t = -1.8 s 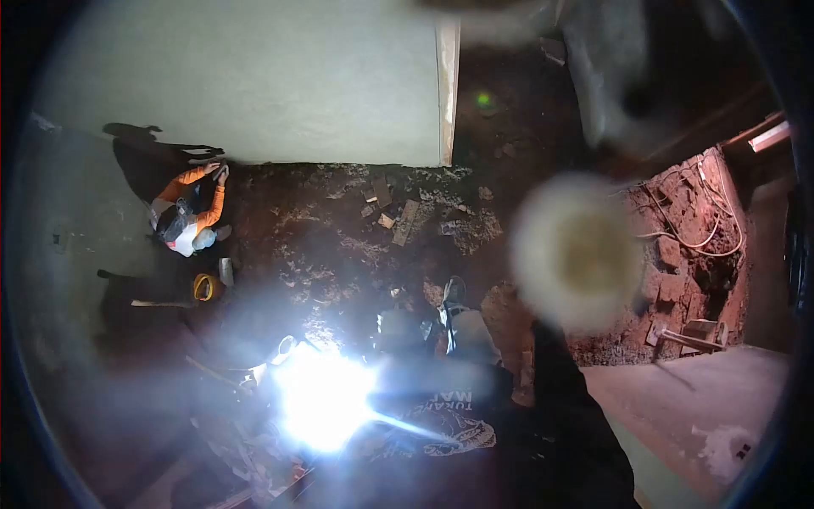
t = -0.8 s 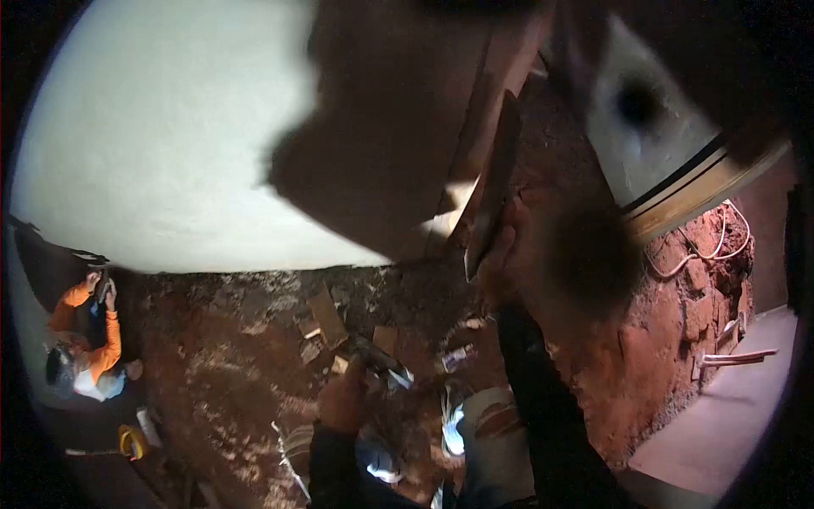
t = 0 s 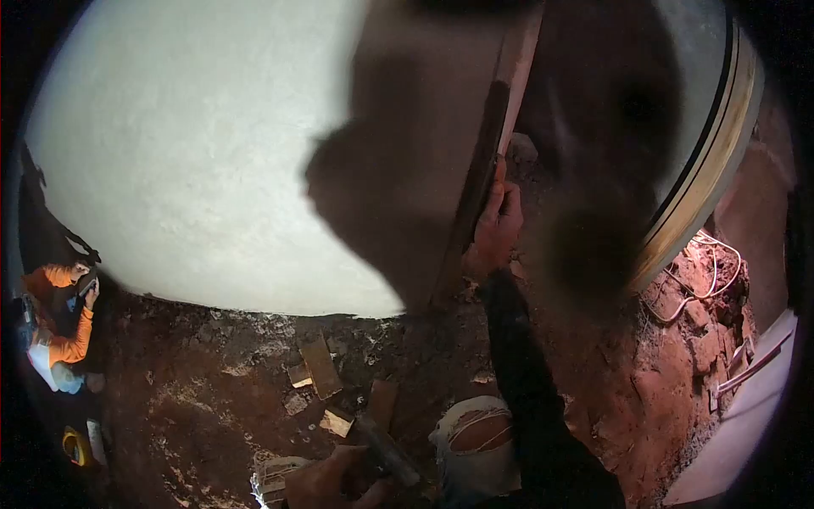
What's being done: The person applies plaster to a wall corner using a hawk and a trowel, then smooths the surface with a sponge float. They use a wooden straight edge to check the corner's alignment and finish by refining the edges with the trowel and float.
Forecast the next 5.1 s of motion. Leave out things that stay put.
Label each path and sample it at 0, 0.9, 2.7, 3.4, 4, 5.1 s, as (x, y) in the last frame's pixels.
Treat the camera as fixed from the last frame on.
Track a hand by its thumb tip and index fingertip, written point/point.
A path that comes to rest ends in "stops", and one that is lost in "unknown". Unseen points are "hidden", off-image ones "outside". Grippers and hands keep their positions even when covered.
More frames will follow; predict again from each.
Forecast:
long steel trowel with wooden handle: (481, 172) (490, 138) (480, 299) (453, 268) (463, 221) hidden
grey sponge float with black handle: (385, 452) (394, 439) (401, 446) (397, 448) (397, 454) (397, 457)
left hand: (375, 479)/(361, 445) (372, 457)/(367, 434) (385, 466)/(369, 437) (387, 473)/(362, 442) stops
right hand: (496, 183)/(492, 181) (506, 150)/(501, 155) (474, 314)/(481, 302) (451, 282)/(455, 266) (464, 244)/(468, 223) (605, 31)/(585, 12)

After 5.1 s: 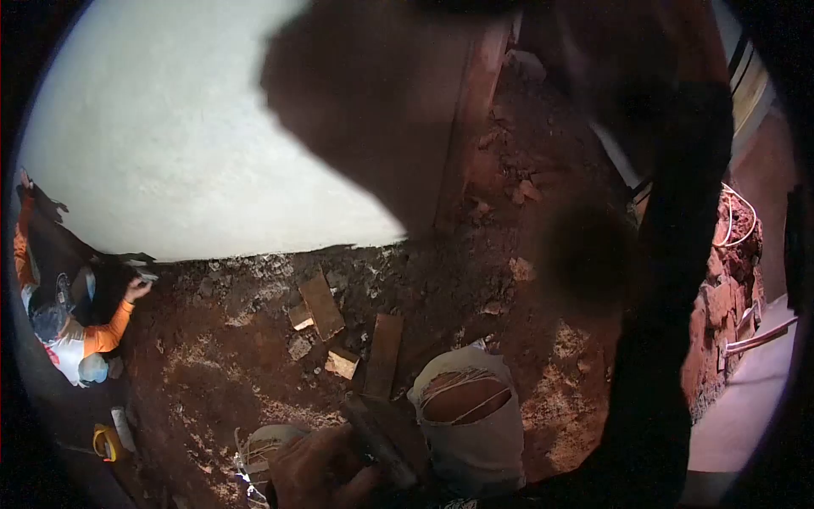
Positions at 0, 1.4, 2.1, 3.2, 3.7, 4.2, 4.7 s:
long steel trowel with wooden handle: hidden (450, 154) (471, 129) (443, 183) (468, 212) (445, 196) (467, 122)
grey sponge float with black handle: (382, 439) (381, 419) (382, 419) (383, 421) (381, 421) (381, 426) (382, 428)
left hand: (369, 459)/(348, 421) (361, 442)/(341, 402) (363, 440)/(341, 402) (370, 448)/(343, 409) (368, 442)/(341, 405) (366, 451)/(340, 409) (371, 449)/(343, 410)

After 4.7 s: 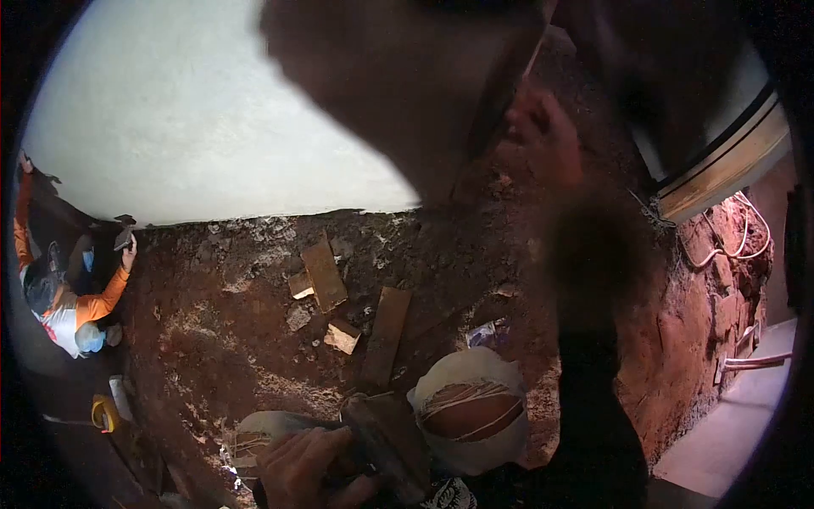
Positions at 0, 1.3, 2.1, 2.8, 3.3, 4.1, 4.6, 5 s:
long steel trowel with wooden handle: (505, 89) outside (468, 194) (301, 230) (357, 220) (220, 260) (232, 260) (228, 270)
grey sponge float with black handle: (387, 445) (384, 435) (391, 432) (385, 295) (411, 207) (527, 95) (507, 135) (496, 176)
left hand: (373, 467)/(344, 424) (362, 459)/(343, 422) (366, 452)/(345, 414) (366, 334)/(338, 296) (397, 258)/(371, 223) (239, 271)/(222, 220) (249, 266)/(230, 217) (236, 269)/(222, 220)
right hand: (514, 110)/(515, 90) outside (480, 198)/(482, 177) (395, 274)/(388, 228) (432, 247)/(439, 205) (540, 116)/(525, 68) (528, 155)/(505, 109) (516, 182)/(507, 149)

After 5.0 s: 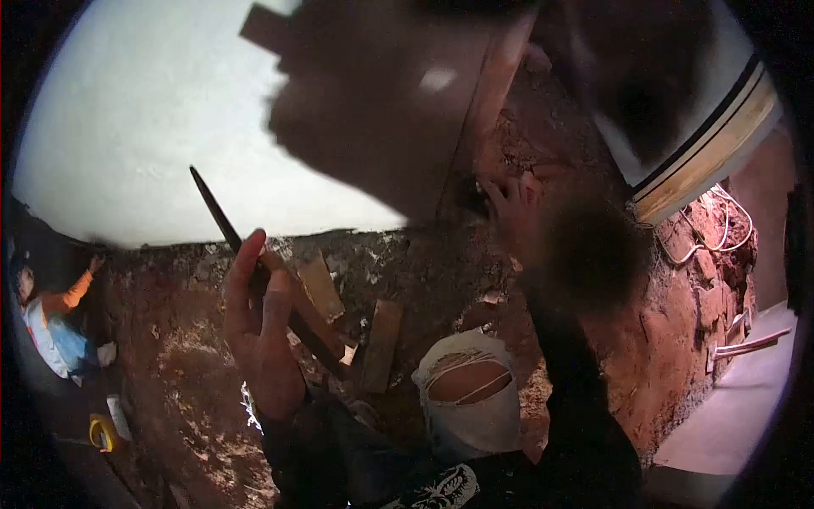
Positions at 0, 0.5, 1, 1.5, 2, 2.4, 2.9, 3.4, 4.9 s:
grey sponge float with black handle: (478, 196) (462, 103) (460, 96) (411, 98) (474, 78) (415, 109) (431, 140) (505, 73) (516, 57)
left hand: (278, 275)/(258, 237) (266, 278)/(247, 238) (260, 284)/(241, 244) (280, 280)/(257, 241) (281, 288)/(262, 245) (283, 288)/(264, 245) (286, 284)/(269, 243) (283, 286)/(268, 245) (282, 290)/(266, 248)
right hand: (496, 200)/(487, 172) (456, 117)/(491, 92) (443, 107)/(472, 85) (430, 103)/(459, 74) (447, 96)/(475, 72) (428, 123)/(449, 98) (443, 135)/(455, 102) (528, 73)/(533, 45) (531, 54)/(546, 25)

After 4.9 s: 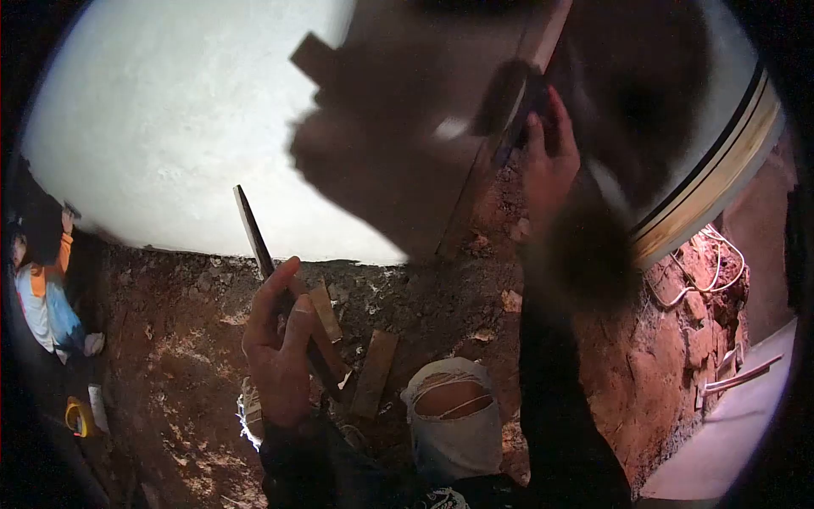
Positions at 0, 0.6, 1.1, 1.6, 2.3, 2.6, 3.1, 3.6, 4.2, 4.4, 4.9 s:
long steel trowel with wooden handle: (282, 296) (288, 297) (289, 294) (289, 295) (294, 293) (295, 296) (293, 295) (291, 298) (223, 332) (229, 336) (239, 330)
grey sponge float with black handle: (519, 117) (488, 158) (545, 65) (518, 105) (480, 126) (470, 192) (447, 244) (500, 205) (438, 295) (433, 295) (435, 274)
left hand: (304, 301)/(292, 264) (306, 301)/(295, 265) (311, 299)/(298, 263) (310, 301)/(298, 264) (311, 296)/(297, 263) (312, 300)/(302, 264) (306, 300)/(292, 264) (305, 301)/(290, 262) (217, 337)/(185, 295) (215, 341)/(191, 300) (228, 336)/(203, 300)
right hand: (532, 116)/(547, 89) (501, 160)/(517, 135) (558, 62)/(573, 39) (526, 105)/(539, 84) (483, 139)/(500, 116) (475, 203)/(487, 183) (451, 246)/(451, 228) (502, 217)/(517, 196) (442, 301)/(448, 281) (448, 293)/(453, 282) (456, 272)/(443, 264)

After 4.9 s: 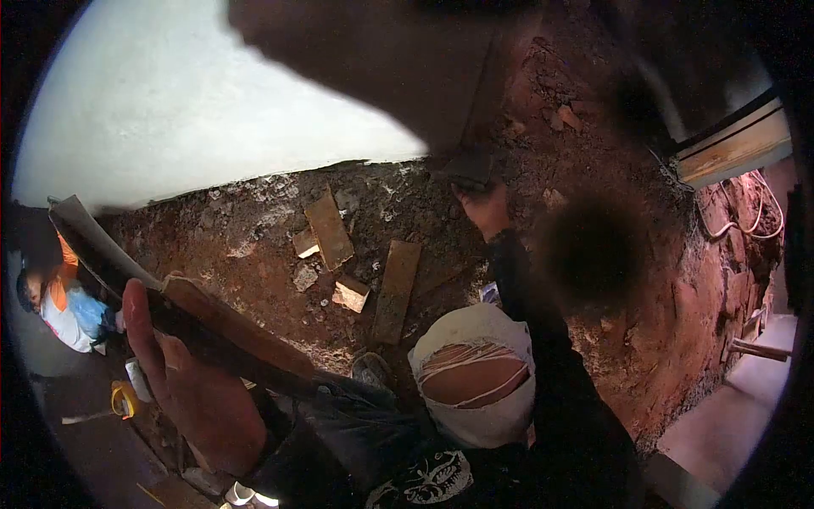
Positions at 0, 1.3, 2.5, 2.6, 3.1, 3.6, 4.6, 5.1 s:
long steel trowel with wooden handle: (172, 312) (180, 289) (182, 304) (179, 305) (188, 303) (196, 303) (237, 217) outside
grey sponge float with black handle: (460, 171) (509, 142) hidden outside outside outside (246, 238) (172, 249)
left hand: (145, 336)/(133, 283) (180, 310)/(160, 257) (190, 305)/(170, 248) (186, 305)/(166, 248) (194, 305)/(175, 247) (199, 302)/(195, 233) (303, 279)/(285, 246) (178, 279)/(178, 234)
right hand: (486, 168)/(470, 158) (542, 138)/(524, 115) unknown

